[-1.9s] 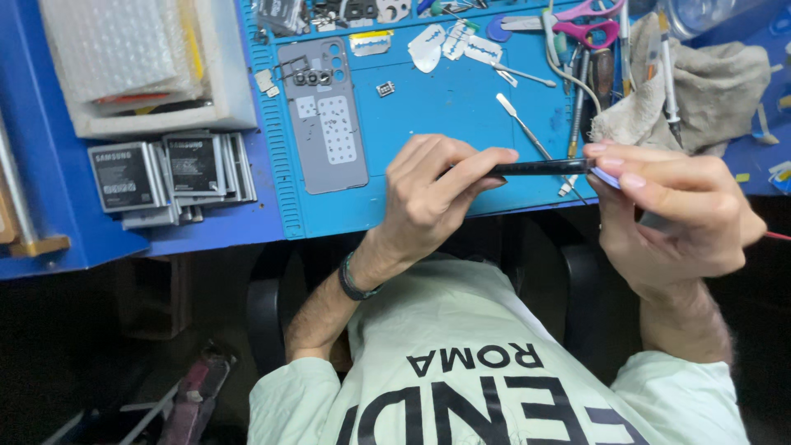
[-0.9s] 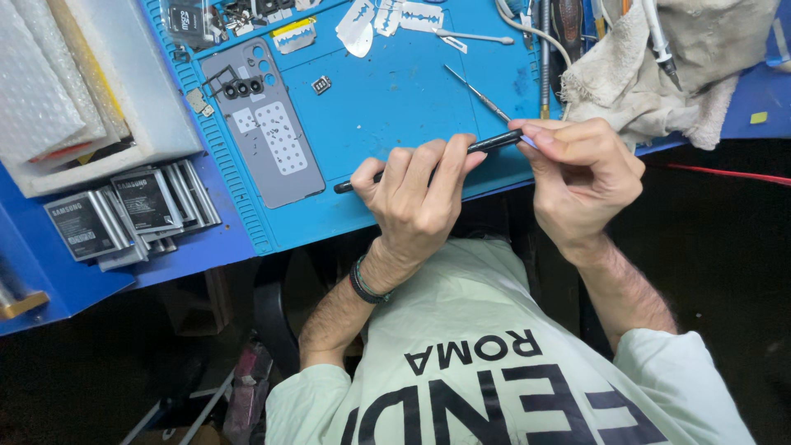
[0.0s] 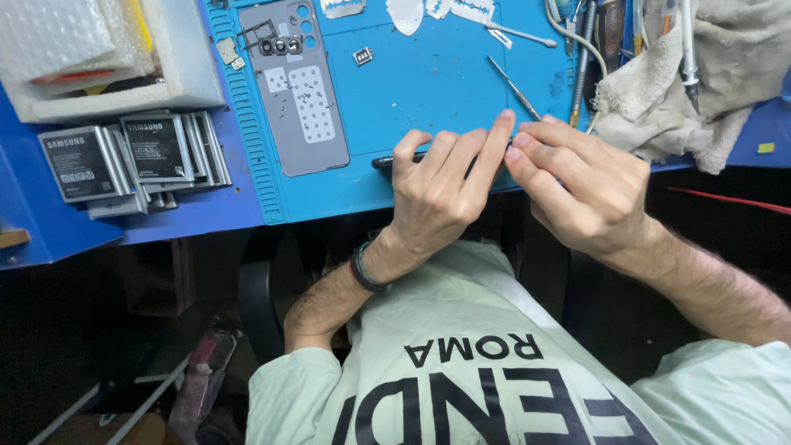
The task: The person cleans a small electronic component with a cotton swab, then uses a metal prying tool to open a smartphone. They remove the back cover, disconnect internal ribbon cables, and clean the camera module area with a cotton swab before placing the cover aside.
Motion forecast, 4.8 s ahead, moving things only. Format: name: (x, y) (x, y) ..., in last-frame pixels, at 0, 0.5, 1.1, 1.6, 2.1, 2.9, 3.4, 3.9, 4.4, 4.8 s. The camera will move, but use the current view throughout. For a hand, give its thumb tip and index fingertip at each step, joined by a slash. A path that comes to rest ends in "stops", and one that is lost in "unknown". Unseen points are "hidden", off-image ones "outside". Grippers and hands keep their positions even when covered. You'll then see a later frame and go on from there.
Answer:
smartphone body with battery: (455, 155) (438, 160) (448, 158) (457, 161) (445, 161) (467, 153) (418, 158) (446, 130) (469, 112) (469, 112)
black phone midframe: (455, 153) (437, 156) (448, 156) (456, 158) (444, 157) (467, 151) (418, 154) (445, 126) (469, 109) (469, 109)
purple plastic opening pick: hidden hidden hidden hidden hidden hidden (449, 159) (493, 135) (527, 105) (528, 109)
left hand: (504, 140)/(505, 115) (461, 167)/(440, 153) (460, 164)/(438, 158) (455, 164)/(436, 158) (438, 156)/(429, 157) (424, 143)/(429, 110) (428, 165)/(419, 143) (484, 146)/(461, 110) (466, 88)/(470, 96) (465, 93)/(460, 104)
right hand: (524, 158)/(517, 156) (510, 159)/(503, 159) (525, 151)/(525, 162) (470, 164)/(479, 172) (430, 164)/(434, 173) (380, 184)/(406, 194) (465, 158)/(472, 162) (482, 137)/(511, 145) (516, 110)/(552, 111) (513, 114)/(549, 120)

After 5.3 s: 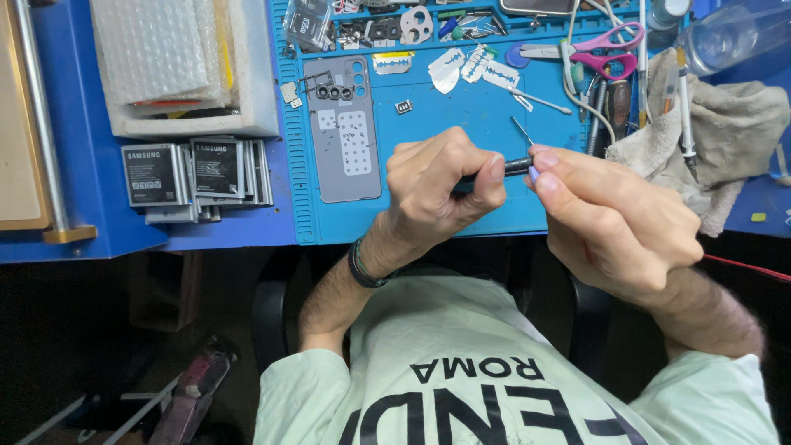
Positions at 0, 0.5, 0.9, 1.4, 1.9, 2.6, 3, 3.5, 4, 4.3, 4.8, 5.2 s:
smartphone body with battery: (501, 171) (491, 171) (489, 166) (430, 177) (416, 197) (477, 176) (463, 173) (466, 173) (467, 173) (474, 169) stops
black phone midframe: (501, 168) (488, 170) (485, 164) (432, 168) (413, 194) (468, 176) (457, 173) (461, 173) (464, 171) (471, 167) stops
purple plastic opening pick: (534, 174) (510, 181) (527, 147) (542, 117) (554, 95) stops
metal prying tool: (524, 133) (524, 133) (524, 133) (524, 133) (524, 133) hidden hidden hidden (553, 161) (569, 157) (571, 114) (602, 122)
left hand: (499, 160)/(488, 174) (490, 170)/(498, 160) (457, 159)/(473, 156) (353, 163)/(384, 162) (352, 181)/(386, 179) (341, 131)/(369, 111) (441, 218)/(440, 125) (433, 192)/(431, 120) (436, 193)/(420, 130) (444, 189)/(427, 130) (448, 192)/(428, 127) (452, 192)/(429, 123)
right hand: (549, 176)/(543, 179) (528, 193)/(513, 184) (592, 117)/(613, 113) (567, 81)/(571, 90) (458, 252)/(412, 138) (489, 213)/(489, 132) (482, 215)/(476, 123) (490, 218)/(494, 121) (565, 173)/(577, 171) (588, 166)/(591, 160) (567, 125)/(580, 94) (593, 134)/(605, 112)

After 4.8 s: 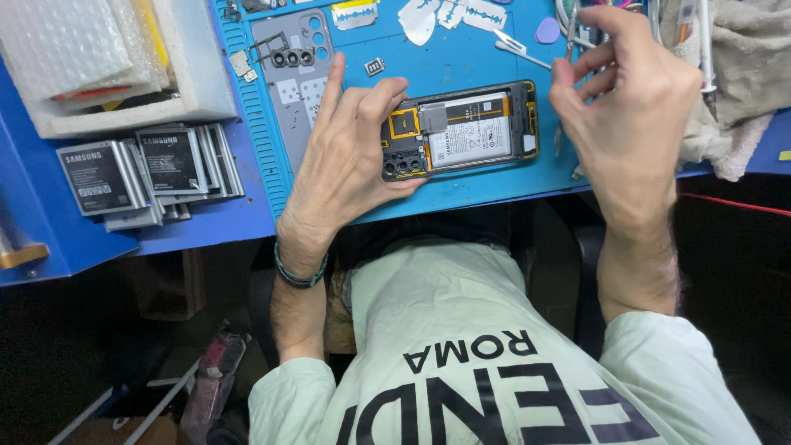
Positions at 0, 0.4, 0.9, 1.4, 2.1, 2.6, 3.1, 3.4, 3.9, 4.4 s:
black phone midframe: (454, 129) (455, 129) (454, 129) (447, 127) (452, 131) (462, 154) (464, 170) stops
metal prying tool: (570, 49) (607, 56) (564, 56) stops
left hand: (434, 158)/(400, 84) (438, 159)/(401, 80) (431, 172)/(402, 67) (414, 178)/(389, 66) (408, 179)/(394, 75) (410, 175)/(391, 146) (406, 177)/(390, 177) (397, 172)/(391, 177) (391, 167)/(393, 179) (388, 165)/(391, 180)
right hand: (565, 64)/(580, 23) (596, 72)/(610, 44) (493, 144)/(520, 80) (490, 167)/(486, 82) (497, 169)/(486, 76) (504, 178)/(507, 109) (446, 118)/(435, 110) (431, 138)/(417, 136) (430, 143)/(418, 137) (433, 148)/(428, 142)

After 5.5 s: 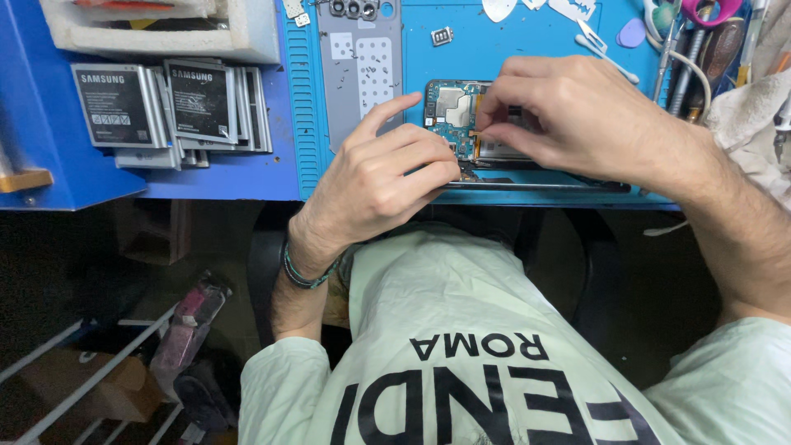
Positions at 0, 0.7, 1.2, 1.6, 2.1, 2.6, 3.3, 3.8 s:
black phone midframe: (525, 182) (525, 179) (527, 180) (527, 181) (524, 214) (497, 173) (438, 65) (433, 68)
left hand: (449, 159)/(448, 173) (450, 160)/(448, 171) (452, 160)/(449, 173) (451, 161)/(446, 174) (455, 190)/(450, 201) (427, 127)/(425, 134) (396, 127)/(375, 65) (399, 138)/(386, 93)
right hand: (489, 137)/(489, 129) (481, 150)/(476, 140) (479, 149)/(478, 139) (481, 150)/(486, 143) (575, 115)/(583, 102) (541, 158)/(517, 130) (481, 77)/(481, 42) (533, 154)/(531, 52)

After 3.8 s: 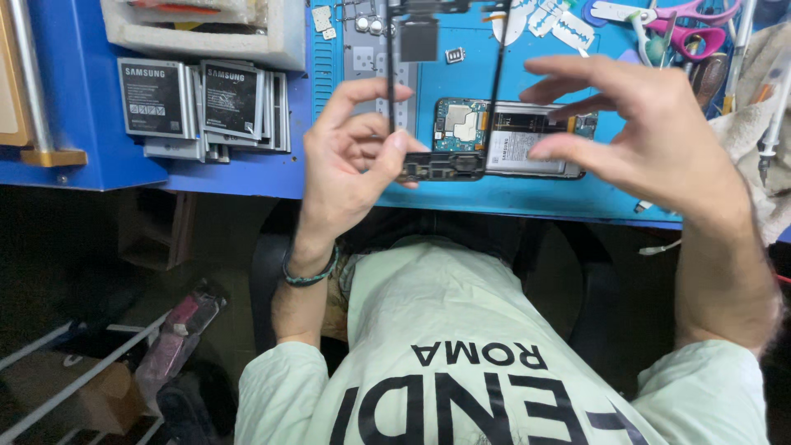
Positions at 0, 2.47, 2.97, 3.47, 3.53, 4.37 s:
black phone midframe: (445, 74) (488, 122) (484, 126) (487, 128) (488, 129) (509, 135)
left hand: (410, 137)/(400, 95) (470, 184)/(441, 104) (472, 182)/(468, 163) (478, 196)/(474, 167) (478, 197)/(475, 169) (463, 149)/(464, 131)

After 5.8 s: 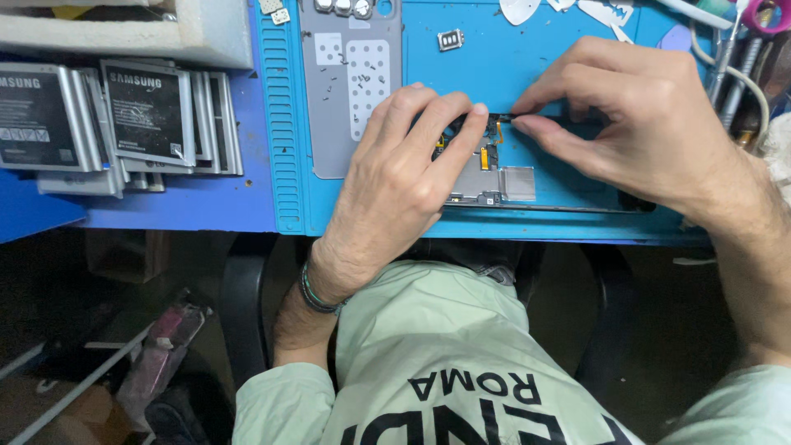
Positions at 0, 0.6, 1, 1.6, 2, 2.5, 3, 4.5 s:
left hand: (448, 124)/(474, 109) (439, 123)/(478, 105) (450, 120)/(479, 106) (454, 121)/(480, 107) (451, 120)/(480, 106) (459, 122)/(479, 105) (459, 121)/(480, 106) (468, 128)/(495, 120)
right hand: (519, 119)/(522, 111) (519, 114)/(519, 117) (518, 118)/(524, 114) (518, 114)/(533, 116) (602, 57)/(590, 66) (512, 117)/(525, 102) (514, 109)/(529, 108) (519, 116)/(529, 105)

